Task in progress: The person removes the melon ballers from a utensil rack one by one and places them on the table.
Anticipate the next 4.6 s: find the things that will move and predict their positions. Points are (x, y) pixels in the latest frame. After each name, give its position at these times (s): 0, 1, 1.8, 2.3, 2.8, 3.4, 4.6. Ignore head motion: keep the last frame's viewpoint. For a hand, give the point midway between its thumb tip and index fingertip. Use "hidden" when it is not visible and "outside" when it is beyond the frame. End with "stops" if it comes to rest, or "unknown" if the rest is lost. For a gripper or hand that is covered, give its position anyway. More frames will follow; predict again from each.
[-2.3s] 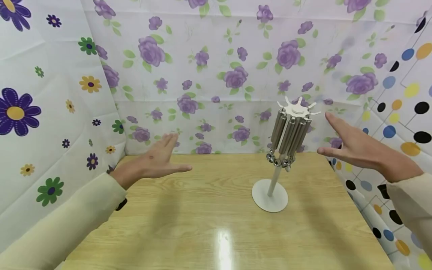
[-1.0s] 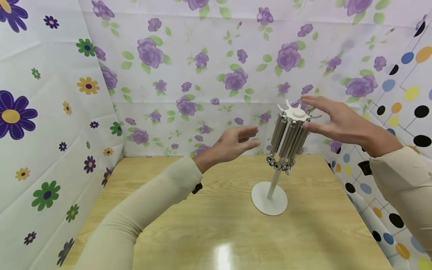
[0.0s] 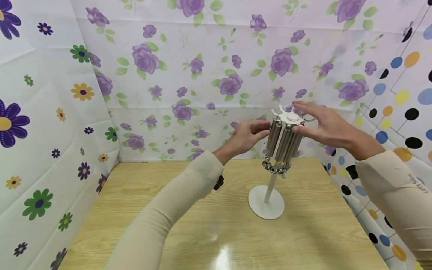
steel melon baller: (271, 141) (264, 134) (251, 143) (242, 152) (237, 163) (234, 178) (235, 204)
left hand: (267, 129) (264, 126) (251, 133) (242, 141) (237, 151) (234, 166) (233, 191)
right hand: (287, 117) (289, 116) (294, 115) (299, 115) (299, 117) (299, 118) (298, 114)

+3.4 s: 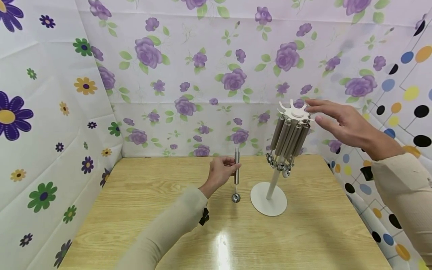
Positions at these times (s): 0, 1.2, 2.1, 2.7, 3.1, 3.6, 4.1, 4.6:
steel melon baller: (237, 175) (237, 200) (234, 205) stops
left hand: (236, 163) (235, 187) (233, 193) (235, 183) (246, 167) (258, 147) (272, 134) (273, 133)

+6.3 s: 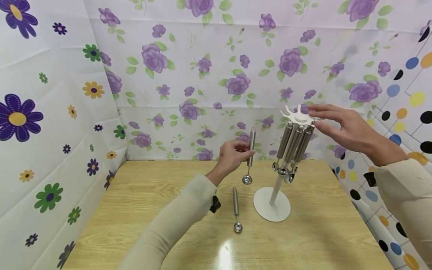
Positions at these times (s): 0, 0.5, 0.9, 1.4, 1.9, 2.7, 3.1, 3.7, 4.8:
steel melon baller: (250, 156) (241, 168) (234, 178) (227, 192) (224, 203) (221, 210) stops
left hand: (250, 150) (240, 161) (233, 170) (226, 183) (223, 194) (221, 202) (222, 197) (259, 156) (271, 145)

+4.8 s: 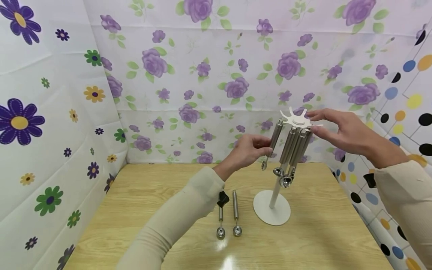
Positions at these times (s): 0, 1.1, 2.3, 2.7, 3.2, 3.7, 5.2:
steel melon baller with oval scoop: (273, 143) (233, 162) (219, 180) (213, 188) (208, 198) (207, 209) (203, 215)
left hand: (269, 147) (233, 163) (218, 180) (214, 186) (209, 195) (208, 206) (224, 181)

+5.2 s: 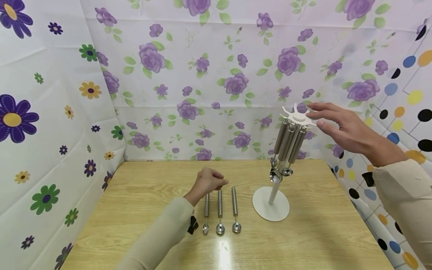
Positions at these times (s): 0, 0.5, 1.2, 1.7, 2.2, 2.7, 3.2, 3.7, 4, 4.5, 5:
steel melon baller: (278, 143) (278, 143) (280, 142) (278, 141) (270, 136) (250, 144) (229, 157) (214, 174) (207, 184) (196, 202) (192, 211)
left hand: (224, 179) (254, 152) (275, 141) (275, 141) (267, 137) (248, 142) (228, 154) (214, 170) (206, 179) (197, 195) (192, 204)

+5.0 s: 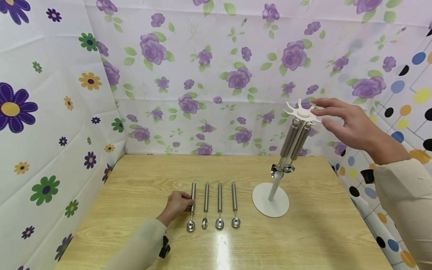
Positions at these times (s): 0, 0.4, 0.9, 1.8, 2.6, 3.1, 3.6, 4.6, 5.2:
steel melon baller: hidden hidden hidden (284, 148) (284, 148) (283, 146) (277, 145) (244, 155) (224, 165)
left hand: (192, 199) (192, 200) (193, 196) (226, 170) (267, 150) (283, 144) (276, 143) (243, 151) (225, 160)

